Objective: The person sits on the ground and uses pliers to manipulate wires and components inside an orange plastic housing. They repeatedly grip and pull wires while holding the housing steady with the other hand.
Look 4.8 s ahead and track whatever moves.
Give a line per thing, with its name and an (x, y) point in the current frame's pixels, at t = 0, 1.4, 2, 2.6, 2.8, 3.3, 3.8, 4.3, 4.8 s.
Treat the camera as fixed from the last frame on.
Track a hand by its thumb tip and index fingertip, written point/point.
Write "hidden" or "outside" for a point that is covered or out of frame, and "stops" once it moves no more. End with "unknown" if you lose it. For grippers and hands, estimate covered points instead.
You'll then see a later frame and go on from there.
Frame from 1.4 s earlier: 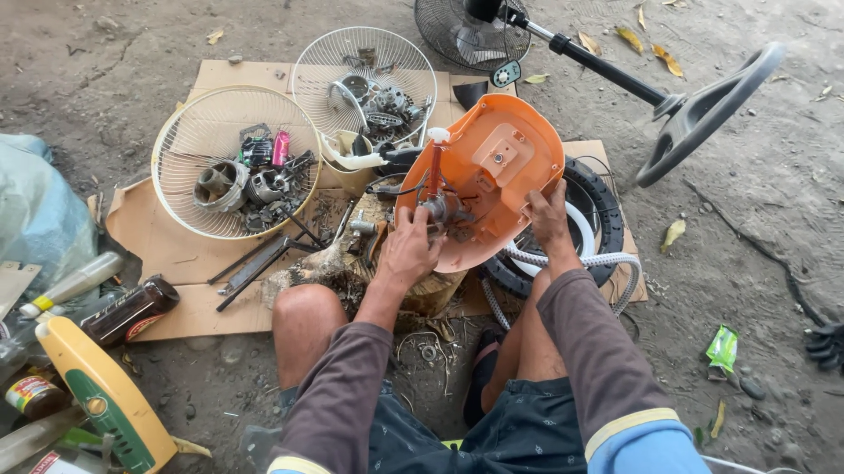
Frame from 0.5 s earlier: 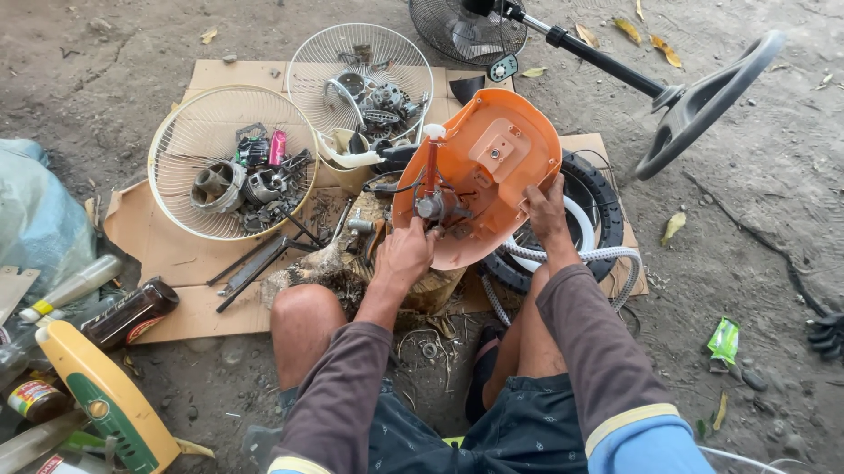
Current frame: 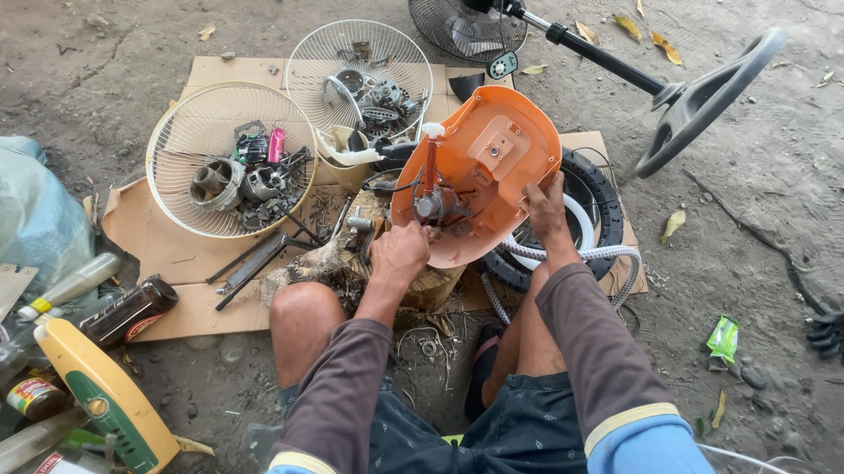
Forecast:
left hand: (428, 230)/(416, 245) (432, 237)/(417, 243) (440, 242)/(422, 231) (432, 239)/(420, 236) (436, 238)/(422, 238) (434, 237)/(420, 243) (422, 239)/(413, 244) (410, 235)/(404, 242) (401, 231)/(397, 235)

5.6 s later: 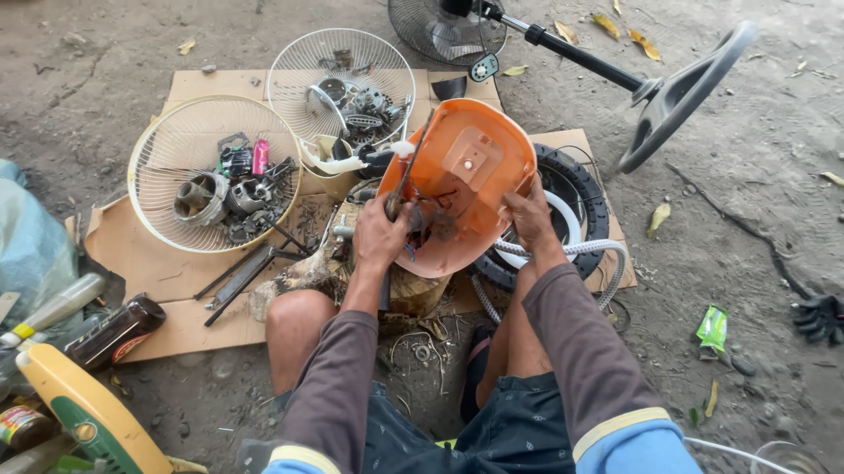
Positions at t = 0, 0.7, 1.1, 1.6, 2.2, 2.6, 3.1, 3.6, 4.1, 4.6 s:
orange plastic housing: (462, 183) (457, 179) (463, 174) (464, 189) (464, 188) (473, 186) (448, 182) (468, 183) (517, 160) (476, 178)
metal motor assembly with red tube: (418, 216) (430, 212) (413, 211) (422, 234) (449, 233) (429, 224) (413, 229) (431, 228) (467, 190) (435, 218)
long black-handled screwdriver: (410, 165) (425, 190) (399, 176) (423, 173) (476, 212) (428, 193) (504, 193) (370, 212) (391, 223) (396, 237)
left hand: (409, 208)/(396, 204) (431, 213)/(423, 197) (415, 205)/(405, 188) (418, 222)/(411, 194) (448, 250)/(452, 210) (409, 240)/(410, 205) (471, 243)/(473, 210) (386, 242)/(373, 240) (396, 254)/(386, 236) (396, 242)/(388, 230)
right hand: (503, 202)/(513, 172) (503, 187)/(517, 176) (509, 184)/(524, 162) (509, 190)/(520, 171) (513, 189)/(531, 164) (511, 189)/(525, 171) (486, 185)/(508, 178) (517, 187)/(530, 173) (565, 189)/(577, 166) (523, 189)/(535, 167)

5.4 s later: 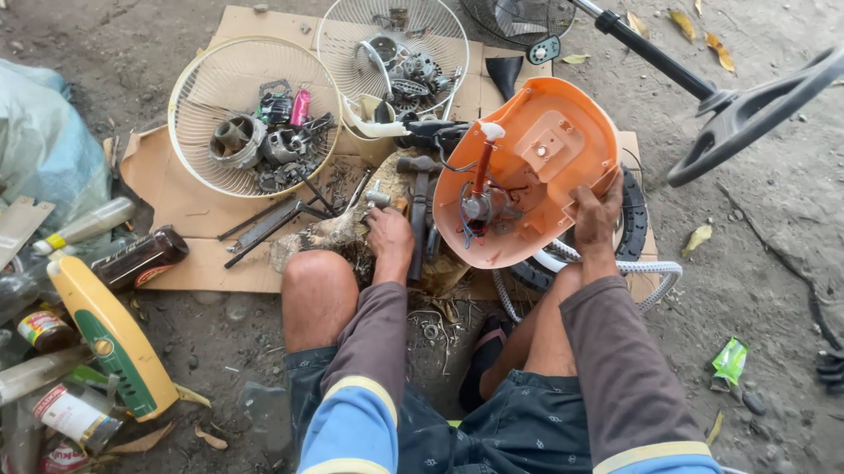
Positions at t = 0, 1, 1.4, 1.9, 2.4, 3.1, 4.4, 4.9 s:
orange plastic housing: (527, 171) (528, 174) (524, 176) (522, 185) (542, 188) (560, 169) (557, 154) (551, 162)
metal motor assembly with red tube: (479, 205) (475, 212) (482, 214) (488, 228) (499, 223) (558, 201) (545, 197) (542, 201)
orange-handled pliers: hidden (448, 187) (465, 182) (472, 190) (489, 195) (458, 171) (474, 176) (479, 183)
left hand: (390, 214)/(387, 213) (464, 212)/(444, 205) (495, 202)/(469, 191) (489, 206)/(468, 171) (489, 217)/(476, 197) (470, 195)/(455, 183) (489, 210)/(472, 182) (491, 209)/(475, 175)
right hand: (572, 190)/(592, 167) (566, 191)/(586, 173) (559, 196)/(583, 171) (504, 218)/(513, 180) (486, 225)/(500, 207) (534, 214)/(565, 185) (526, 210)/(558, 183) (552, 190)/(560, 184)

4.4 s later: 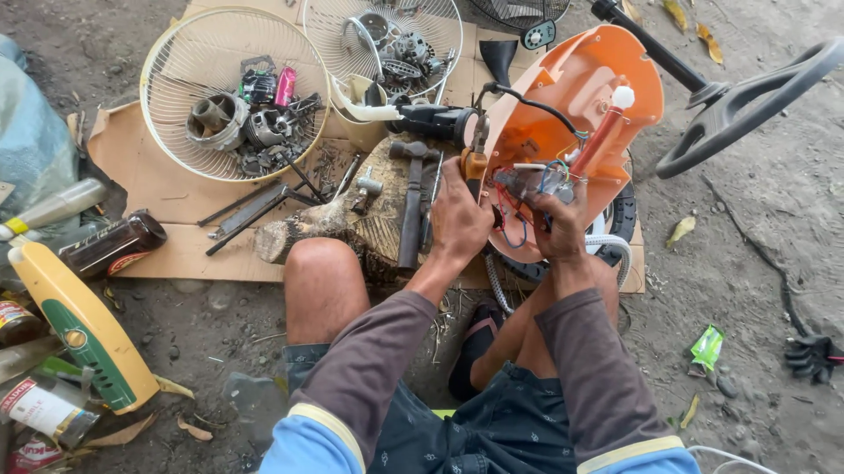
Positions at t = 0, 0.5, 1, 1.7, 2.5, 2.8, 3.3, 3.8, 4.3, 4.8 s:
orange plastic housing: (562, 138) (552, 148) (557, 134) (543, 142) (563, 128) (542, 129) (532, 134) (503, 142) (513, 135) (514, 133)
metal motor assembly with red tube: (547, 183) (541, 187) (535, 189) (519, 191) (527, 186) (523, 190) (522, 191) (525, 188) (532, 186) (535, 185)
orange-handled pliers: (475, 159) (480, 167) (464, 160) (468, 170) (501, 173) (501, 156) (497, 157) (482, 147) (492, 169) (497, 190)
left hand: (488, 196)/(471, 166) (490, 194)/(475, 159) (476, 188)/(462, 154) (479, 189)/(466, 156) (508, 179)/(502, 160) (500, 169)/(499, 139) (502, 171)/(499, 145) (483, 193)/(481, 172) (470, 214)/(484, 201) (471, 226)/(483, 214)
right hand: (527, 196)/(561, 169) (553, 176)/(559, 170) (513, 204)/(541, 173) (521, 176)/(515, 182) (501, 199)/(516, 185) (497, 209)/(509, 186) (494, 204)/(507, 190) (503, 201)/(513, 189) (511, 197)/(522, 182) (512, 195)/(529, 178)

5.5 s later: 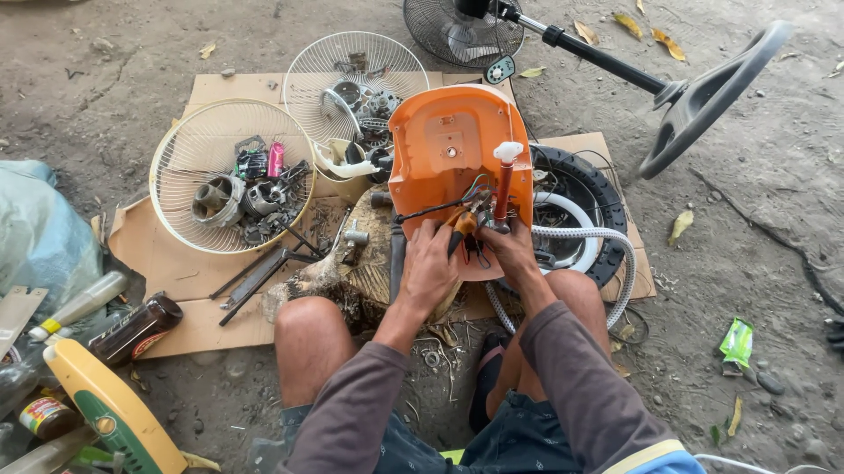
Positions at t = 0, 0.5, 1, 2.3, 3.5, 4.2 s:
left hand: (448, 253)/(452, 234) (447, 251)/(449, 233) (448, 238)/(435, 216) (475, 251)/(466, 273) (446, 252)/(448, 245) (460, 239)/(451, 239)

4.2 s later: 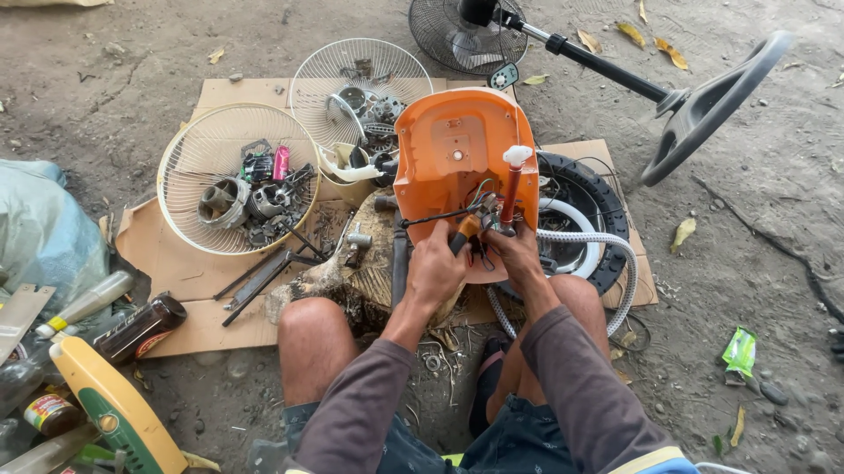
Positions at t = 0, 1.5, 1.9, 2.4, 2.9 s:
orange plastic housing: (467, 182) (461, 190) (458, 199) (459, 194) (458, 191)
orange-handled pliers: (468, 226) (460, 233) (419, 197) (448, 228) (451, 223)
left hand: (465, 243)/(456, 243) (446, 267)/(451, 253) (432, 228)/(444, 218) (443, 265)/(445, 261) (444, 261)/(450, 255)
right hand: (481, 232)/(500, 210) (477, 239)/(495, 214) (476, 248)/(487, 228) (483, 245)/(491, 229) (480, 241)/(493, 219)

